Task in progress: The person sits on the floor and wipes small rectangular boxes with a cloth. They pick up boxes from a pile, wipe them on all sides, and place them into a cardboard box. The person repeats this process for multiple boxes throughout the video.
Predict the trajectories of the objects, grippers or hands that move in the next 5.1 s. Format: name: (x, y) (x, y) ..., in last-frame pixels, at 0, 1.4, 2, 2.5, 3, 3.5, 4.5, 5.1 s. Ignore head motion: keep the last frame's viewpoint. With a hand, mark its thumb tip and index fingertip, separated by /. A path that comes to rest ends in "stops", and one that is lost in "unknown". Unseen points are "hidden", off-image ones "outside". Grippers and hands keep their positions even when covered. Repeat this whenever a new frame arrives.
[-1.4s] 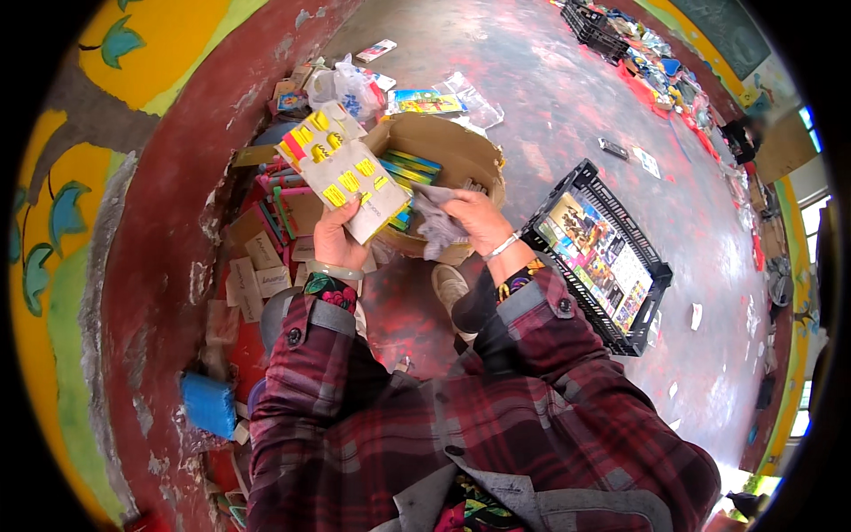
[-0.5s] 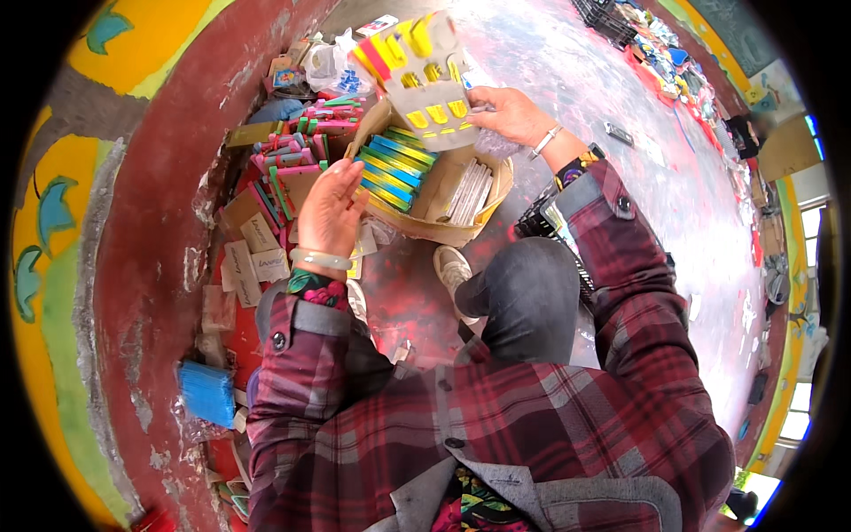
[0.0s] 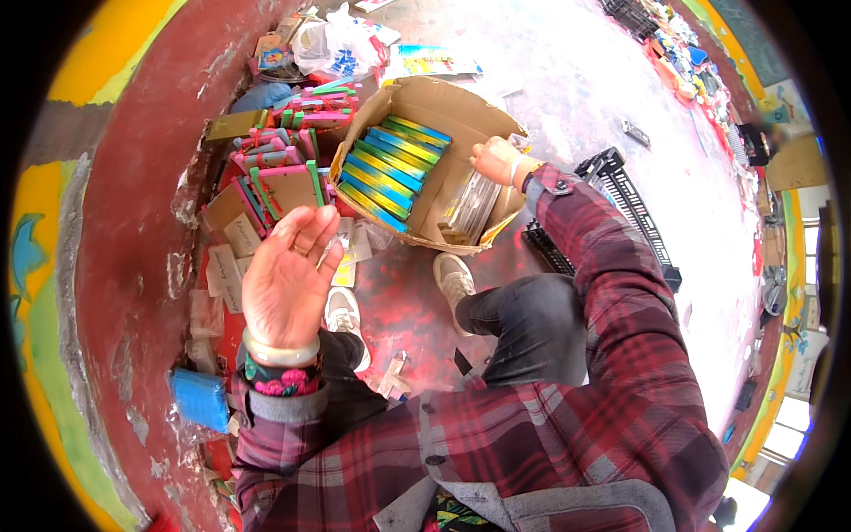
grey-purple wiping cloth: hidden (439, 163) (449, 265) (419, 273) (399, 280) (399, 283) (475, 240) (447, 256)
white LANFEI box with yellow labels: (258, 269) (258, 269) (258, 269) (258, 269) (258, 269) (273, 261) (234, 230) (325, 201)
dusty beige LANFEI box: (226, 277) (226, 277) (226, 277) (226, 277) (228, 267) (242, 269) stops
left hand: (272, 237)/(303, 210) (169, 245)/(184, 258) (239, 318)/(242, 311) (261, 287)/(237, 290) (260, 284)/(228, 283) (286, 289)/(259, 278) (179, 275)/(254, 176) (265, 210)/(334, 166)
right hand: (483, 165)/(483, 164) (446, 165)/(447, 159) (446, 250)/(444, 242) (416, 259)/(414, 251) (400, 270)/(396, 260) (396, 272)/(393, 263) (549, 156)/(515, 134) outside

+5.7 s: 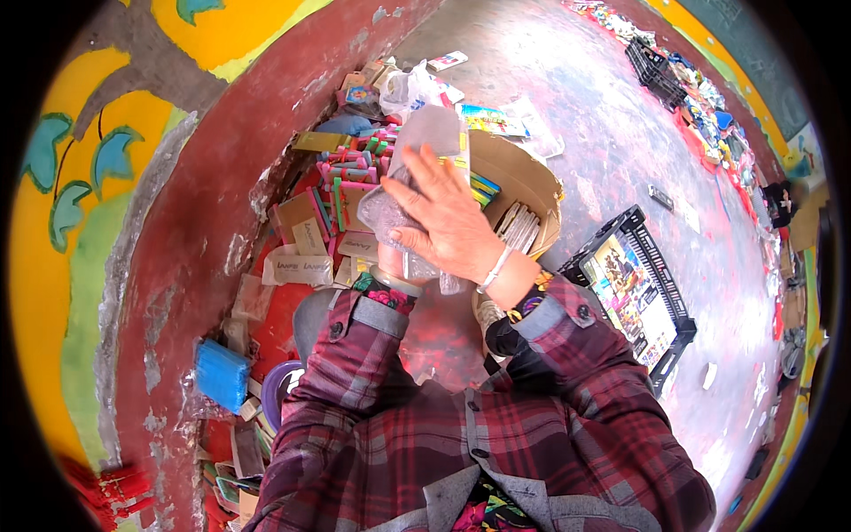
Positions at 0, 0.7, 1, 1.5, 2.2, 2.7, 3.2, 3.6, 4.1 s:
grey-purple wiping cloth: (410, 180) (455, 169) (491, 198) (533, 175) (491, 155) (489, 156) (549, 170) (523, 198) (522, 207)
white LANFEI box with yellow labels: (436, 186) (442, 221) (457, 220) (454, 208) (453, 220) (452, 226) (458, 218) (463, 233) (466, 237)
left hand: (385, 204)/(413, 172) (418, 204)/(446, 193) (427, 213)/(456, 207) (417, 198)/(467, 193) (425, 215)/(449, 209) (432, 225)/(453, 214) (420, 201)/(468, 197) (434, 216)/(475, 224) (442, 217)/(480, 227)
right hand: (394, 232)/(389, 181) (455, 164)/(472, 128) (503, 126)/(500, 141) (565, 142)/(547, 140) (471, 184)/(475, 171) (481, 179)/(489, 155) (572, 150)/(556, 140) (514, 186)/(505, 161) (510, 171)/(500, 166)

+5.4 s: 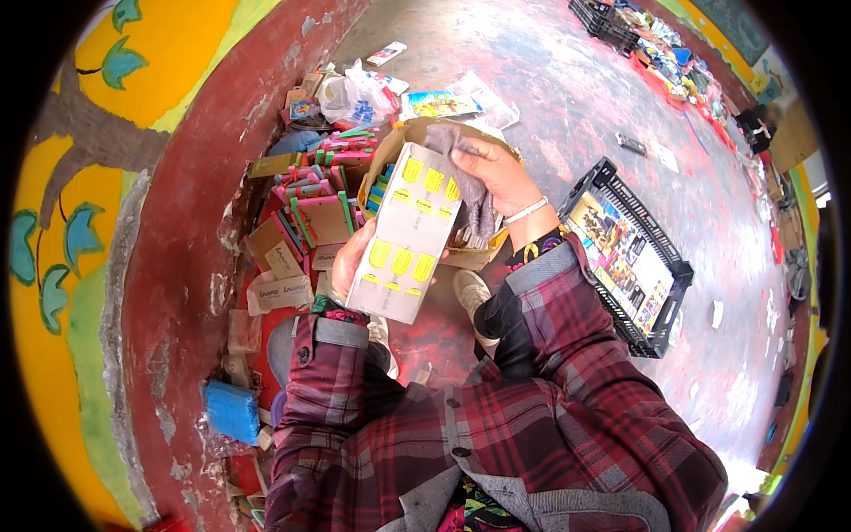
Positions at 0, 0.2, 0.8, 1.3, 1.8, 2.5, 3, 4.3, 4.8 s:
grey-purple wiping cloth: (467, 180) (455, 174) (435, 159) (332, 258) (367, 190) (410, 192) (428, 172) (387, 180) (332, 256)
white LANFEI box with yellow labels: (407, 231) (407, 232) (399, 216) (345, 193) (385, 209) (390, 216) (405, 220) (386, 224) (361, 198)
left hand: (370, 216)/(422, 212) (372, 217)/(423, 214) (360, 206)/(401, 195) (312, 204)/(349, 179) (346, 207)/(378, 191) (363, 218)/(389, 205) (377, 211)/(385, 197) (342, 203)/(386, 188) (322, 203)/(363, 185)
right hand: (452, 156)/(438, 148) (438, 161)/(434, 152) (447, 137)/(439, 126) (355, 290)/(334, 258) (378, 223)/(372, 187) (415, 165)/(413, 149) (437, 134)/(411, 139) (389, 204)/(392, 153) (356, 292)/(335, 254)

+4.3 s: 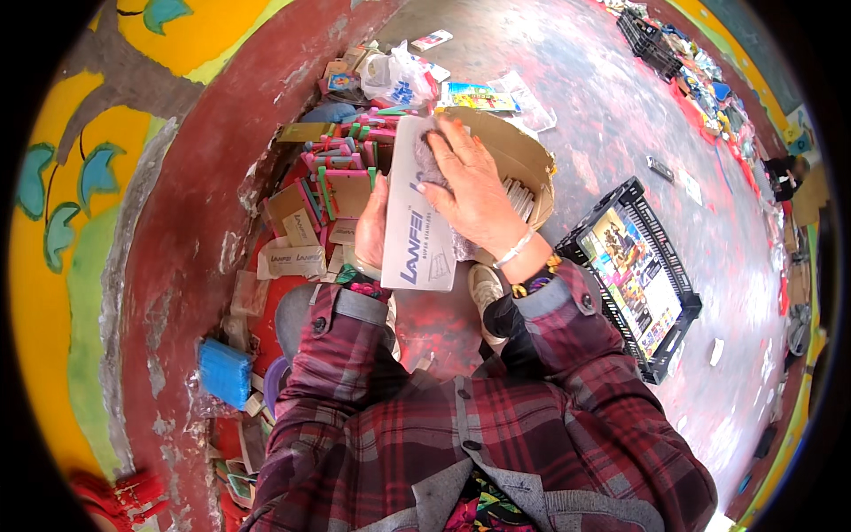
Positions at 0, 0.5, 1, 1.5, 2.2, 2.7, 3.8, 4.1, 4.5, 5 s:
grey-purple wiping cloth: (431, 160) (362, 227) (418, 155) (402, 181) (465, 198) (409, 167) (418, 283) (513, 168) (454, 185) (426, 243)
white LANFEI box with yellow labels: (420, 203) (397, 174) (433, 212) (423, 202) (434, 214) (433, 218) (370, 193) (416, 203) (433, 220) (359, 189)
left hand: (379, 176)/(425, 168) (357, 173)/(401, 162) (395, 188)/(425, 177) (381, 180)/(413, 171) (400, 188)/(431, 182) (402, 189)/(429, 183) (326, 174)/(359, 153) (374, 177)/(401, 169) (408, 190)/(417, 172) (329, 175)/(339, 159)
right hand: (428, 184)/(439, 133) (381, 267)/(366, 226) (419, 193)/(419, 151) (408, 201)/(404, 163) (464, 145)/(462, 124) (412, 198)/(402, 171) (405, 258)/(398, 267) (562, 129)/(528, 118) (454, 148)/(449, 137) (408, 214)/(412, 205)

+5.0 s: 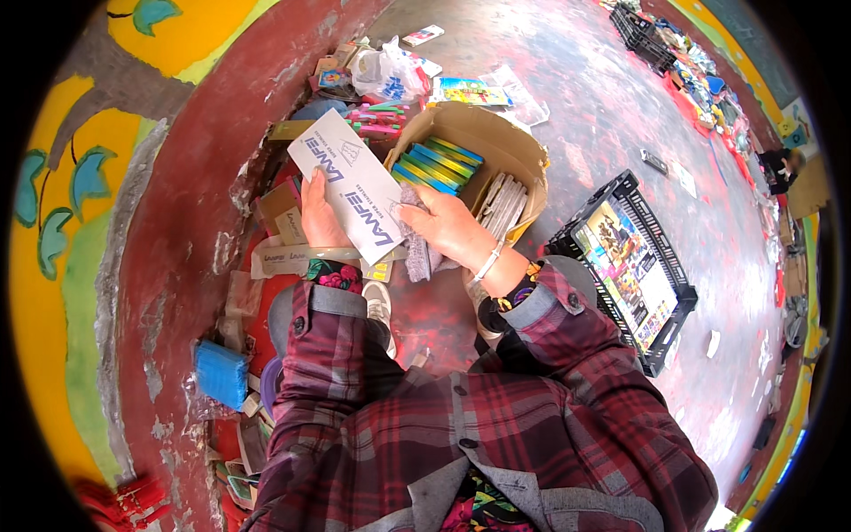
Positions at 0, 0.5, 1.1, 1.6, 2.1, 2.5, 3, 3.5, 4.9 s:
grey-purple wiping cloth: (419, 239) (496, 146) (368, 241) (373, 236) (462, 147) (468, 152) (458, 177) (453, 178) (449, 149)
white LANFEI box with yellow labels: (350, 186) (383, 188) (381, 171) (390, 175) (430, 222) (442, 206) (431, 203) (393, 206) (422, 196)
left hand: (319, 172)/(329, 156) (328, 164)/(368, 143) (337, 165)/(380, 144) (346, 168)/(391, 157) (398, 187)/(427, 175) (446, 223)/(440, 171) (439, 215)/(430, 166) (375, 171)/(386, 160) (388, 174)/(414, 162)
right hand: (400, 211)/(404, 201) (523, 122)/(491, 110) (385, 266)/(360, 227) (385, 248)/(368, 206) (478, 128)/(475, 124) (487, 128)/(470, 125) (468, 155)/(444, 141) (472, 143)/(450, 140) (461, 130)/(453, 117)

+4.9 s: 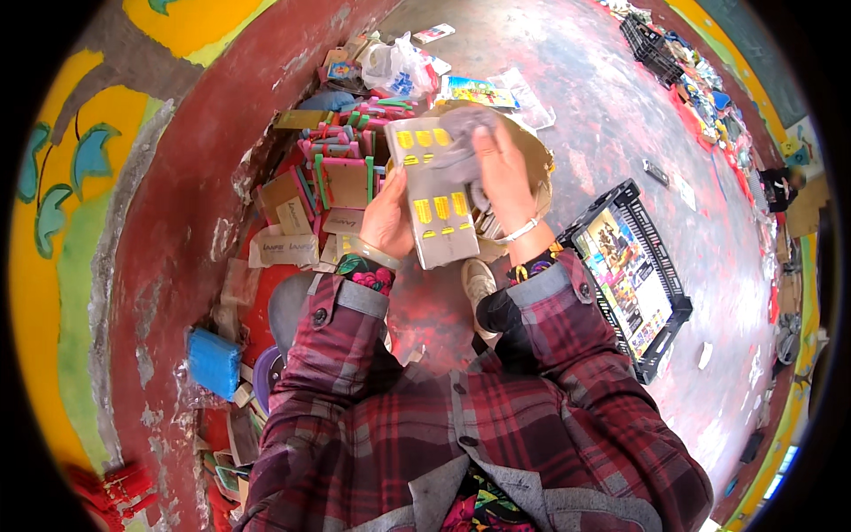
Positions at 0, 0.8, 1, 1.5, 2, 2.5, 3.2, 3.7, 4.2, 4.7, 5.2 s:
grey-purple wiping cloth: (463, 146) (442, 149) (460, 153) (504, 145) (472, 157) (439, 169) (417, 184) (416, 210) (424, 220) (480, 186) (418, 220)
white LANFEI box with yellow labels: (432, 192) (441, 203) (447, 204) (455, 215) (457, 219) (426, 191) (420, 198) (380, 171) (359, 172) (447, 207) (357, 175)
left hand: (399, 167)/(426, 157) (414, 175)/(445, 166) (448, 210)/(451, 178) (453, 235)/(462, 198) (458, 245)/(469, 209) (388, 168)/(421, 156) (400, 174)/(417, 166) (369, 161)/(384, 167) (343, 156)/(346, 160) (451, 196)/(428, 184) (334, 159)/(352, 157)
right hand: (476, 128)/(468, 115) (433, 161)/(444, 124) (469, 136)/(468, 122) (528, 117)/(509, 113) (477, 138)/(482, 147) (462, 147)/(452, 133) (412, 182)/(435, 136) (409, 192)/(414, 161) (413, 202)/(417, 176) (483, 135)/(474, 129) (403, 213)/(409, 177)

